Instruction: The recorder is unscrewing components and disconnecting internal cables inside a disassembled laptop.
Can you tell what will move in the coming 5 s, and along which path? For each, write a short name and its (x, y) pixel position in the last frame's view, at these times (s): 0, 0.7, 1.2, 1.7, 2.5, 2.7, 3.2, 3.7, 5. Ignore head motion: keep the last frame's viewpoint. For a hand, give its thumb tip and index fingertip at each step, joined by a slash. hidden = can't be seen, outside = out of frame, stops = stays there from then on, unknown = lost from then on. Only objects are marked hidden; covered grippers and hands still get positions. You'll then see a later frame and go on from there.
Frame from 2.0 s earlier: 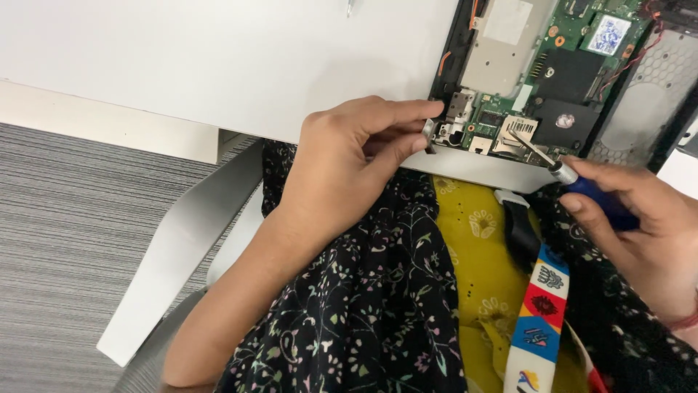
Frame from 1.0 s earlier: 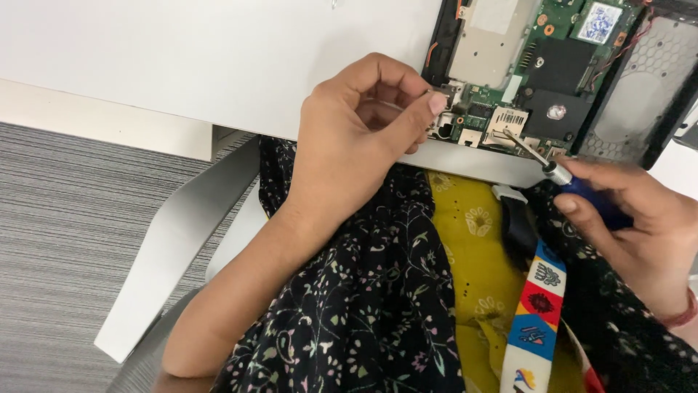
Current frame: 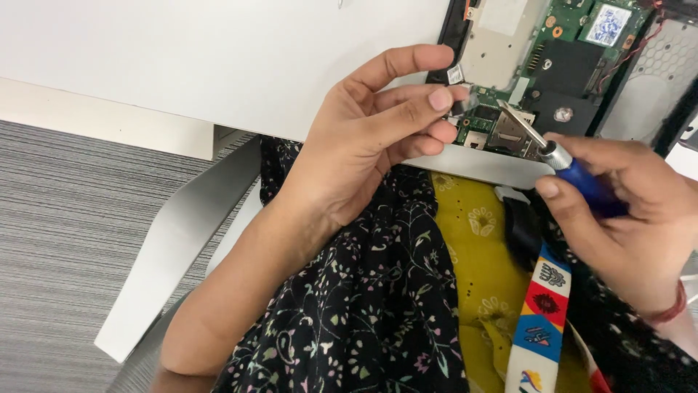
blue-handled screwdriver: (569, 169) (524, 81) (525, 72) (561, 59) (636, 143) (627, 146) (610, 150) (601, 151) outside
small metal connector with black cable: (457, 90) (465, 112) (465, 118) (442, 114) (453, 119) (455, 115) (455, 111) (464, 88) hidden
left hand: (438, 97)/(446, 58) (442, 111)/(462, 96) (450, 122)/(460, 114) (433, 126)/(429, 120) (446, 142)/(442, 134) (440, 141)/(445, 134) (450, 137)/(445, 130) (447, 114)/(454, 68) (434, 136)/(473, 93)
right hand: (548, 184)/(568, 148) (474, 112)/(475, 103) (487, 115)/(471, 115) (503, 105)/(506, 91) (578, 166)/(583, 153) (573, 165)/(577, 152) (563, 165)/(565, 153) (554, 165)/(557, 154) outside

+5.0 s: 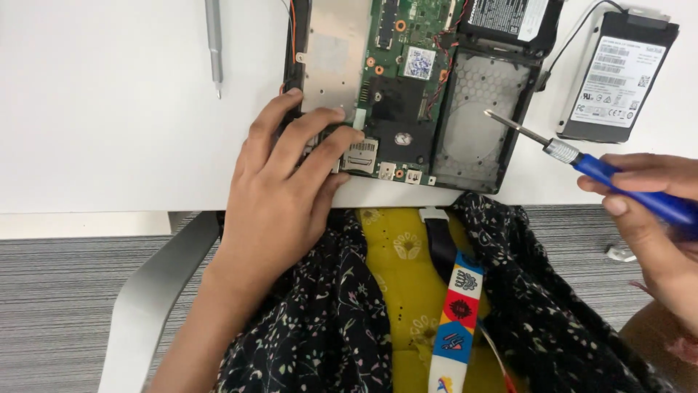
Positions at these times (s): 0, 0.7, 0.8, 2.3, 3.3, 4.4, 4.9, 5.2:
blue-handled screwdriver: (591, 167) (522, 182) (543, 168) outside outside stops
SSD with foil backing and cable: (617, 79) (617, 79) (617, 79) (617, 79) (617, 79) outside (654, 125) (648, 121)
black rubber drive rail: (443, 115) (443, 115) (443, 115) (461, 93) (427, 65) (444, 84) (441, 89) (441, 93)
left hand: (341, 176)/(356, 136) (342, 184)/(394, 142) (343, 186)/(394, 141) (459, 134)/(479, 119) (409, 82)/(438, 59) (419, 124)/(446, 93) (419, 129)/(444, 97) (418, 130)/(444, 97)
right hand: (607, 191)/(603, 180) (554, 201)/(555, 181) (568, 189)/(570, 170) outside (555, 134)/(631, 92) outside (622, 160)/(616, 142) (615, 158)/(605, 143)

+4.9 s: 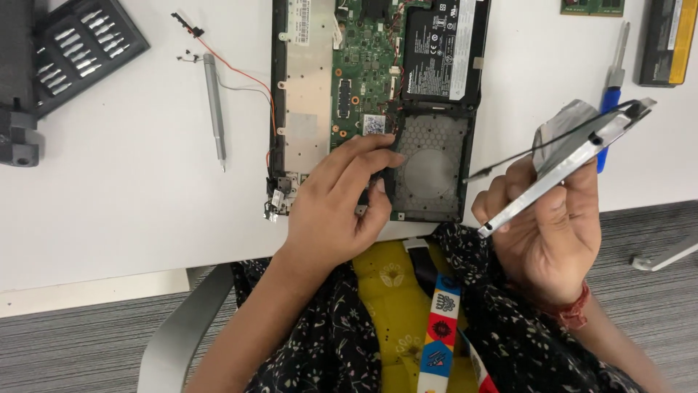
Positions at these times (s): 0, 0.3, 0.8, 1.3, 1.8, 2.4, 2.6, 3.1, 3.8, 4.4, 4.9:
SSD with foil backing and cable: (567, 164) (562, 161) (561, 134) (455, 163) (433, 184) (434, 190) (440, 181) (440, 176) (440, 172) (447, 174) (442, 178)
left hand: (377, 184)/(391, 158) (376, 185)/(389, 158) (376, 190)/(387, 161) (385, 206)/(393, 174) (386, 213)/(378, 168) (384, 207)/(378, 174) (386, 209)/(381, 179) (389, 214)/(383, 188) (391, 216)/(379, 194) stops
right hand: (558, 192)/(549, 176) (551, 191)/(540, 178) (541, 167)/(542, 132) (447, 191)/(450, 153) (425, 213)/(459, 134) (435, 217)/(476, 132) (438, 208)/(486, 130) (443, 199)/(485, 119) (445, 198)/(491, 119) (449, 225)/(470, 147) (452, 234)/(464, 154)

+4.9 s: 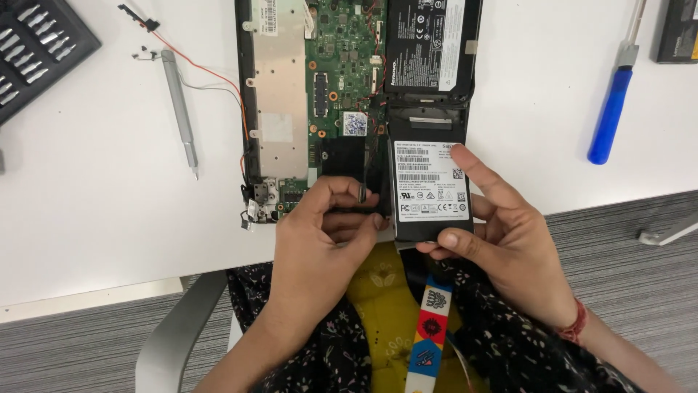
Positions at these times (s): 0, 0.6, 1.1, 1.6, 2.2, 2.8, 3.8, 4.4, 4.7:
SSD with foil backing and cable: (431, 178) (441, 171) (439, 171) (440, 205) (436, 198) (422, 195) (419, 166) stops
left hand: (376, 221)/(366, 196) (376, 218)/(364, 192) (372, 217)/(360, 186) (396, 248)/(394, 229) (408, 255)/(403, 217) (404, 247)/(382, 179) (405, 240)/(379, 149) (406, 235)/(381, 144) (408, 240)/(379, 149)
right hand: (443, 236)/(456, 151) (458, 225)/(463, 140) (461, 224)/(458, 143) (489, 234)/(453, 220) (453, 234)/(448, 197) (426, 246)/(485, 130) (421, 235)/(435, 165) (425, 229)/(438, 172) (427, 233)/(435, 176)

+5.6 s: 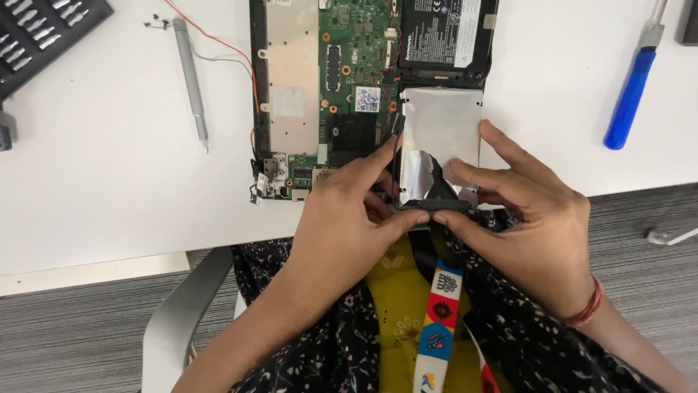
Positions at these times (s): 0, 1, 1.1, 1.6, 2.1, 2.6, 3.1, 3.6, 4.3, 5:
SSD with foil backing and cable: (440, 150) (444, 169) (445, 172) (431, 183) (427, 184) (426, 170) (431, 160) (434, 146) (436, 143) (434, 138)
left hand: (422, 223)/(396, 136) (424, 235)/(398, 150) (423, 238)/(396, 154) (417, 246)/(391, 163) (415, 241)/(389, 160) (411, 236)/(386, 154) (413, 226)/(392, 143) (374, 195)/(378, 174) (358, 188)/(356, 147) (371, 194)/(365, 145)
right hand: (445, 212)/(457, 162) (531, 201)/(531, 134) outside/(603, 87) (603, 98)/(471, 107) (573, 119)/(466, 97) (490, 190)/(493, 124) (432, 226)/(431, 139) (432, 215)/(430, 130) (433, 211)/(429, 137) (433, 207)/(423, 137)

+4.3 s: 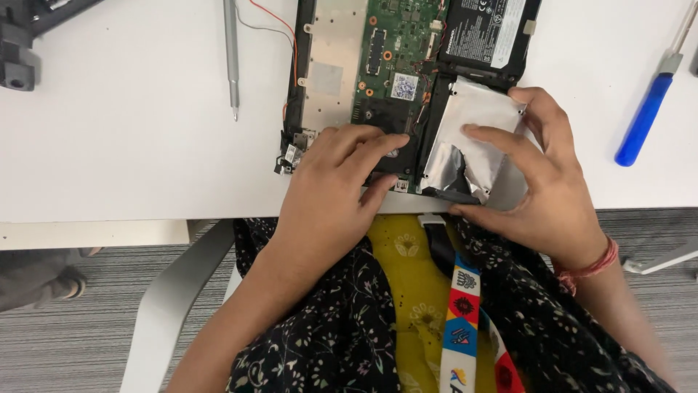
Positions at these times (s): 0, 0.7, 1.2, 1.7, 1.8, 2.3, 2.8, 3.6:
SSD with foil backing and cable: (471, 142) (469, 137) (463, 144) (695, 138) (676, 145) (554, 190) (479, 180) (428, 149)
black rubber drive rail: hidden hidden hidden (494, 143) (494, 143) (517, 137) (509, 139) (499, 142)
left hand: (392, 180)/(399, 137) (405, 186)/(407, 137) (408, 179)/(417, 134) (460, 188)/(461, 153) (465, 186)/(477, 155) (456, 171)/(502, 138) (454, 158)/(455, 162) (431, 143)/(425, 125)
right hand: (457, 210)/(468, 136) (457, 206)/(461, 135) (451, 205)/(461, 136) outside/(662, 108) outside/(647, 102) (557, 271)/(589, 155) (468, 255)/(516, 140) (499, 185)/(486, 168)

